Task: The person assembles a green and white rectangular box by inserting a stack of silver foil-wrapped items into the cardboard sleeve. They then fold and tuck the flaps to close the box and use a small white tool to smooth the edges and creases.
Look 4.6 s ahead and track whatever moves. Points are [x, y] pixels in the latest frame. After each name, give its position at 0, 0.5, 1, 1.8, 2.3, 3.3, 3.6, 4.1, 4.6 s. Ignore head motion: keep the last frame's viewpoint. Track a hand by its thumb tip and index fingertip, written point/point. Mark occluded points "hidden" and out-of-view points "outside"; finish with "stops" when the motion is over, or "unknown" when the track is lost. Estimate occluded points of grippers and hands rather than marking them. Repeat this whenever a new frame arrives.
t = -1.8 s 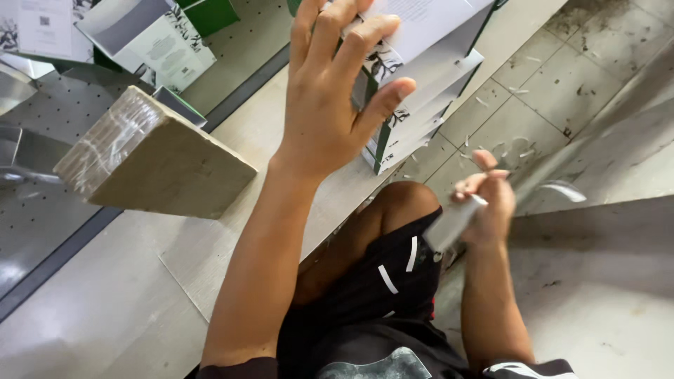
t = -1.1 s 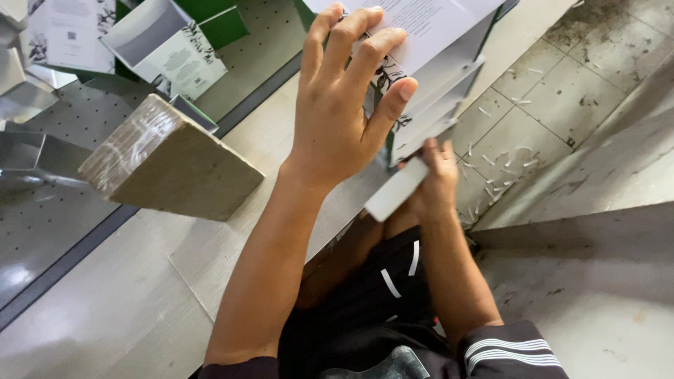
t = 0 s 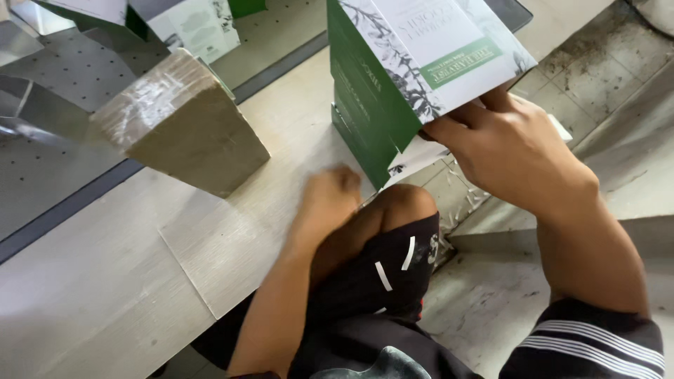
tall stack of green and white box sleeves: [416, 79] [444, 71] [447, 79] [442, 83] [443, 81] [439, 80] [436, 78] [435, 71] [433, 72]
small white folding tool: [558, 128] [488, 196] [451, 232] [466, 230] [477, 228] [502, 216] [511, 211] [514, 209] [508, 214]
left hand: [350, 184]/[357, 204] [448, 149]/[443, 80] [452, 139]/[444, 80] [447, 138]/[439, 83] [450, 136]/[443, 82] [450, 136]/[442, 81] [449, 136]/[441, 81] [434, 140]/[443, 82] [434, 136]/[440, 82]
right hand: [469, 137]/[437, 135] [471, 203]/[463, 184] [399, 212]/[401, 190] [461, 202]/[491, 165] [411, 204]/[407, 181] [468, 195]/[504, 153] [434, 184]/[437, 179] [433, 171]/[433, 177] [419, 187]/[423, 151]

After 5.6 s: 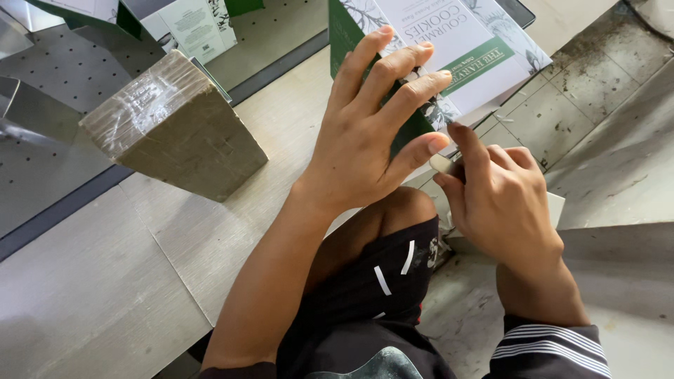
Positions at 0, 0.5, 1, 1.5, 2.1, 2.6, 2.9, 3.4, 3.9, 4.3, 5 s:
tall stack of green and white box sleeves: [434, 74] [436, 68] [434, 70] [433, 70] [433, 70] [412, 75] [418, 79] [416, 49] [409, 56] stops
tape-wrapped brown block: [174, 128] [174, 128] [174, 128] [174, 128] [174, 128] [174, 128] [174, 128] [174, 128] [174, 128] [174, 131] [164, 201]
green and white cookie box sleeve: [213, 81] [213, 81] [213, 81] [213, 81] [213, 81] [213, 81] [213, 81] [213, 81] [213, 81] [213, 81] [190, 102]
left hand: [444, 147]/[446, 87] [449, 145]/[447, 86] [449, 145]/[448, 85] [449, 145]/[448, 85] [449, 145]/[448, 89] [456, 153]/[468, 67] [360, 195]/[327, 139] [357, 169]/[345, 139] [224, 179]/[127, 178] [216, 173]/[137, 148] [211, 245]/[149, 208]
right hand: [440, 175]/[457, 128] [487, 163]/[490, 124] [444, 175]/[448, 141] [442, 174]/[445, 141] [569, 146]/[578, 118] [462, 61]/[457, 47] [473, 126]/[458, 95] [480, 151]/[452, 137] [359, 213]/[369, 184] [270, 154]/[270, 133] [262, 139]/[253, 124]

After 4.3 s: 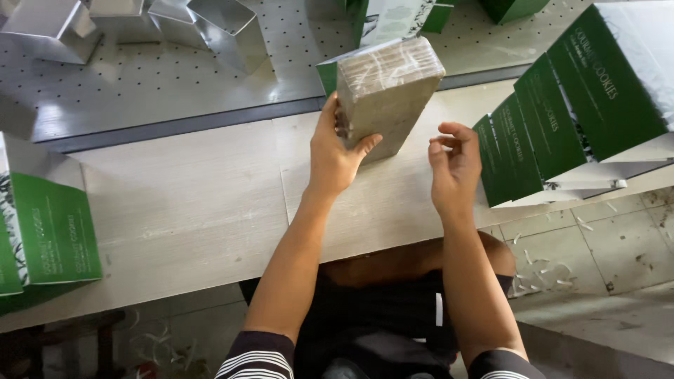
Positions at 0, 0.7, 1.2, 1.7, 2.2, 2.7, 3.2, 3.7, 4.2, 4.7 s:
tape-wrapped brown block: [385, 97] [348, 146] [346, 149] [349, 141] [349, 136] [349, 136] [349, 136] [349, 136] [325, 143] [310, 132]
green and white cookie box sleeve: [332, 74] [378, 82] [394, 72] [394, 72] [394, 72] [394, 72] [395, 102] [398, 109] [407, 156] [421, 200]
green and white cookie box sleeve: [395, 19] [395, 19] [395, 19] [405, 5] [414, 60] [424, 72] [421, 88] [403, 95] [396, 141] [419, 191]
green and white cookie box sleeve: outside outside outside outside outside [356, 20] outside [427, 51] [431, 100] [461, 164]
left hand: [383, 144]/[336, 99] [345, 199]/[313, 148] [341, 199]/[336, 199] [342, 193]/[337, 196] [322, 196]/[324, 173] [346, 71]/[295, 8] [358, 39]/outside [349, 41]/outside [333, 200]/[308, 147] [310, 165]/[244, 138]
right hand: [439, 148]/[448, 131] [406, 136]/[408, 121] [449, 70]/[445, 53] [397, 30]/[394, 21] [448, 102]/[448, 101] [449, 136]/[448, 122] [455, 118]/[458, 110] [438, 107]/[448, 96] [439, 158]/[447, 141] [469, 232]/[475, 210]

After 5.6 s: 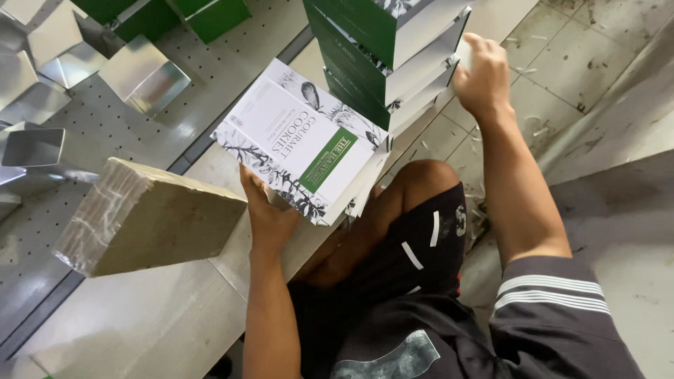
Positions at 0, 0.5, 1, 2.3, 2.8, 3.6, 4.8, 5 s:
small white folding tool: [463, 55] [436, 167] [405, 164] [401, 215] [451, 213] [450, 210] [452, 210] [453, 205]
green and white cookie box sleeve: [302, 142] [304, 140] [302, 144] [298, 135] [299, 136] [297, 136] [295, 132] [292, 133]
left hand: [303, 206]/[242, 169] [316, 203]/[258, 161] [314, 209]/[259, 178] [359, 196]/[328, 174] stops
right hand: [470, 74]/[469, 41] [423, 187]/[452, 156] [393, 187]/[420, 150] [398, 233]/[392, 194] [385, 227]/[382, 199] [387, 221]/[387, 217] [386, 227]/[376, 190] [380, 219]/[370, 185]

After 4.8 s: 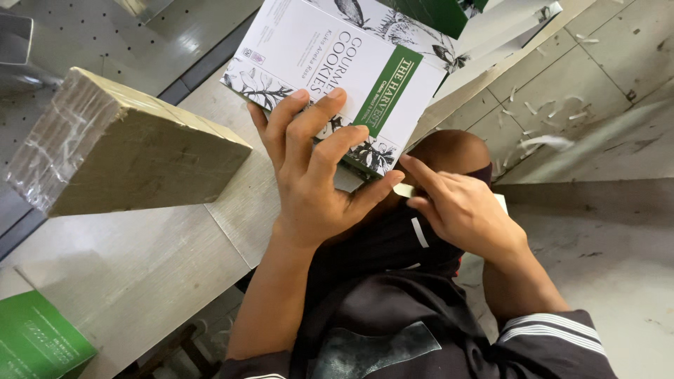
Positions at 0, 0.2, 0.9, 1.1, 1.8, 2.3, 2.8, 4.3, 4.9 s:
small white folding tool: [495, 203] [498, 197] [446, 157] [493, 204] [496, 202] [507, 197] [521, 190] [419, 207] [439, 197]
green and white cookie box sleeve: [339, 79] [336, 79] [338, 78] [340, 76] [339, 76] [340, 73] [339, 73] [343, 71] [343, 181]
left hand: [398, 176]/[364, 144] [399, 177]/[364, 142] [400, 177]/[366, 145] [400, 175]/[364, 144] [399, 177]/[364, 143] [400, 177]/[364, 146] [375, 182]/[365, 144] [415, 172]/[373, 130] [350, 314]/[293, 265]
right hand: [411, 206]/[409, 162] [407, 196]/[403, 155] [455, 170]/[443, 140] [403, 204]/[403, 171] [404, 196]/[401, 172] [461, 166]/[446, 174] [416, 186]/[411, 151] [421, 165]/[420, 147] [467, 231]/[487, 241]

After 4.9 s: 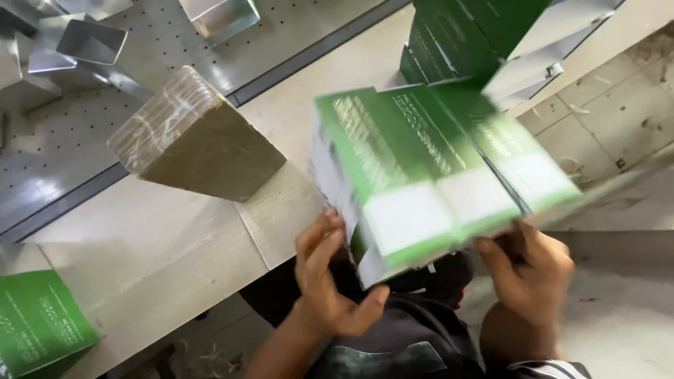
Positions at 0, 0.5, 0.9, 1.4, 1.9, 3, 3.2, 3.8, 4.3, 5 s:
small white folding tool: [459, 208] [497, 181] [506, 159] [508, 152] [516, 150] [464, 228] [466, 227] [467, 231] [476, 227] [477, 219]
green and white cookie box sleeve: [516, 153] [358, 126] [384, 108] [391, 101] [394, 101] [390, 104] [390, 101] [386, 97] stops
green and white cookie box sleeve: [448, 166] [345, 217] [349, 175] [339, 148] hidden hidden hidden hidden hidden hidden
left hand: [382, 293]/[340, 240] [371, 254]/[358, 215] [374, 218]/[375, 220] [381, 202]/[346, 164] [385, 221]/[332, 137] [396, 180]/[389, 130] stops
right hand: [480, 243]/[498, 254] [393, 213]/[367, 207] [418, 179]/[398, 182] [419, 171]/[402, 170] [428, 168]/[409, 170] [391, 212]/[404, 212] [396, 210]/[404, 210] [415, 210]/[411, 213] [400, 213]/[410, 203] [402, 199]/[407, 208]

